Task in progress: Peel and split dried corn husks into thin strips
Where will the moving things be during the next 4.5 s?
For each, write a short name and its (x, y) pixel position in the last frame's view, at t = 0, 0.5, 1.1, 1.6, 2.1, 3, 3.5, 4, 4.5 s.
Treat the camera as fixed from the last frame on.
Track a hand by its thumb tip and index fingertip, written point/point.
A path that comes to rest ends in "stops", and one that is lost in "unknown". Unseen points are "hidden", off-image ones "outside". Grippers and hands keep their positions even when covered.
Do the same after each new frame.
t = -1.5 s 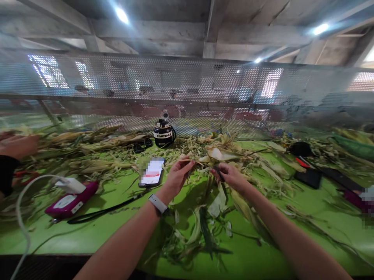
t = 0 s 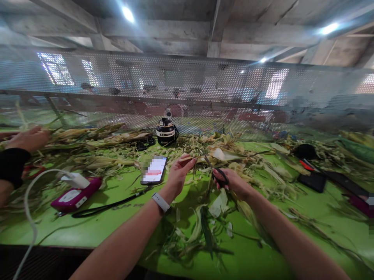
black scissors: (216, 173) (215, 173) (218, 170) (214, 173) (207, 183) stops
thin corn husk strip: (199, 159) (199, 159) (198, 160) (197, 160) (194, 162) (196, 167) stops
right hand: (212, 170)/(216, 183) (213, 170)/(215, 185) (211, 171)/(218, 179) (210, 174)/(215, 182) (205, 184)/(207, 194) (198, 187)/(205, 196) stops

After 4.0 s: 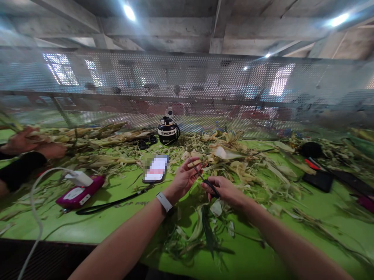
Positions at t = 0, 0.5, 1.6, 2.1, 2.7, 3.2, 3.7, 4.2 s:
black scissors: (207, 184) (207, 183) (203, 186) (214, 170) (224, 172) (221, 186) (222, 191) (222, 191)
thin corn husk strip: (198, 166) (198, 166) (196, 166) (194, 161) (193, 159) (201, 167) (210, 173) (209, 176)
left hand: (201, 167)/(197, 160) (201, 167)/(196, 160) (200, 165)/(194, 159) (193, 161)/(189, 157) (191, 160)/(188, 153) (203, 168)/(197, 161) (214, 182)/(212, 175) (213, 180)/(210, 178)
right hand: (201, 185)/(208, 194) (199, 185)/(209, 193) (195, 188)/(209, 192) (211, 171)/(212, 180) (217, 172)/(230, 178) (222, 189)/(226, 185) (214, 170)/(214, 176) (212, 174)/(215, 177)

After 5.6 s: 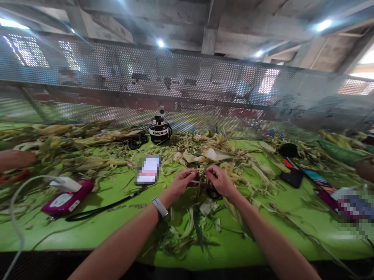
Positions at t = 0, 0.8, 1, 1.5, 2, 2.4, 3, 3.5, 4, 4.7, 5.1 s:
broad dried corn husk: (199, 158) (199, 158) (199, 158) (199, 158) (199, 158) (199, 158) (199, 158) (199, 158) (199, 158) (192, 157) (206, 123)
left hand: (199, 174)/(199, 174) (196, 171)/(197, 169) (202, 180)/(201, 177) (201, 177)/(199, 177) (198, 176)/(194, 175) (200, 176)/(198, 172) (201, 174)/(200, 172) (189, 165)/(192, 167) (194, 170)/(195, 173) stops
right hand: (205, 172)/(206, 176) (205, 171)/(206, 175) (208, 168)/(208, 171) (206, 171)/(206, 173) (216, 164)/(211, 175) (203, 173)/(204, 176) (207, 169)/(207, 174) (207, 169)/(209, 173) (210, 139)/(208, 141) (194, 158)/(190, 157) (214, 129)/(210, 130)

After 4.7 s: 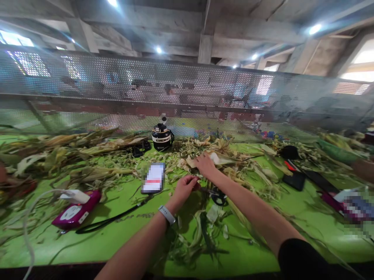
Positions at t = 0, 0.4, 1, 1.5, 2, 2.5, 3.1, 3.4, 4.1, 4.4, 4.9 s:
broad dried corn husk: (196, 163) (209, 130) (196, 168) (197, 166) (199, 167) (203, 172) (205, 167) (203, 169) (200, 176) (201, 177) (200, 181)
left hand: (199, 179)/(199, 181) (200, 177)/(200, 181) (196, 177)/(194, 168) (195, 170)/(198, 175) (195, 172)/(195, 184) (204, 181)/(197, 177) unknown
right hand: (198, 164)/(194, 163) (216, 135)/(212, 136) (201, 165)/(199, 165) (207, 160)/(203, 145) (210, 165)/(213, 154) (210, 173)/(214, 173) (211, 165)/(210, 163) (199, 180)/(202, 178) (207, 175)/(207, 176) (207, 173)/(207, 174) (204, 178)/(205, 177)

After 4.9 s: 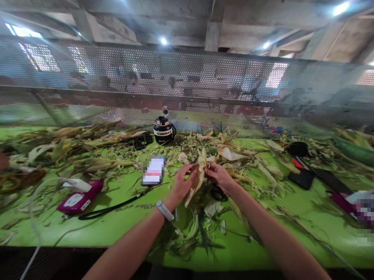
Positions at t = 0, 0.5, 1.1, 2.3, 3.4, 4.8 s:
broad dried corn husk: (199, 176) (205, 174) (211, 169) (193, 171) (182, 167) (195, 160)
torn corn husk piece: hidden hidden hidden (210, 158) (221, 158) (235, 156)
left hand: (198, 172)/(199, 167) (201, 176)/(204, 173) (203, 178)/(204, 178) (197, 172)/(193, 176) (184, 160)/(180, 153) (196, 169)/(192, 172)
right hand: (203, 172)/(205, 171) (206, 166)/(203, 174) (216, 155)/(215, 164) (214, 162)/(214, 167) (221, 159)/(225, 163) (250, 149)/(250, 152)

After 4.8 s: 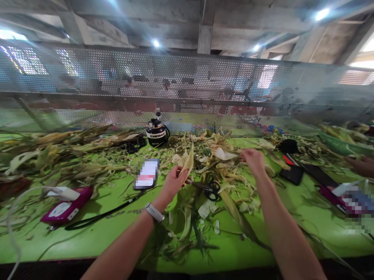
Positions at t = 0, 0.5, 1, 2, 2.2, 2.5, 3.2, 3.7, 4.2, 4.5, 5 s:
broad dried corn husk: (188, 162) (199, 164) (203, 170) (199, 174) (200, 177) (199, 173) (197, 177) (199, 179) (200, 182) (199, 180) (197, 181)
left hand: (189, 170)/(186, 173) (192, 173)/(190, 179) (195, 177)/(194, 173) (194, 173)/(192, 184) (200, 178)/(195, 183) (201, 182)/(199, 181) (202, 184)/(193, 171) (200, 181)/(194, 170) (195, 179)/(194, 173) (198, 181)/(197, 179) (198, 177)/(193, 178)
right hand: (243, 148)/(242, 151) (197, 172)/(198, 177) (201, 177)/(199, 178) (203, 176)/(202, 177) (204, 170)/(202, 174) (200, 166)/(198, 171) (194, 172)/(196, 175) (197, 174)/(198, 176) (198, 176)/(199, 176) (199, 175)/(205, 178) (199, 174)/(203, 173)

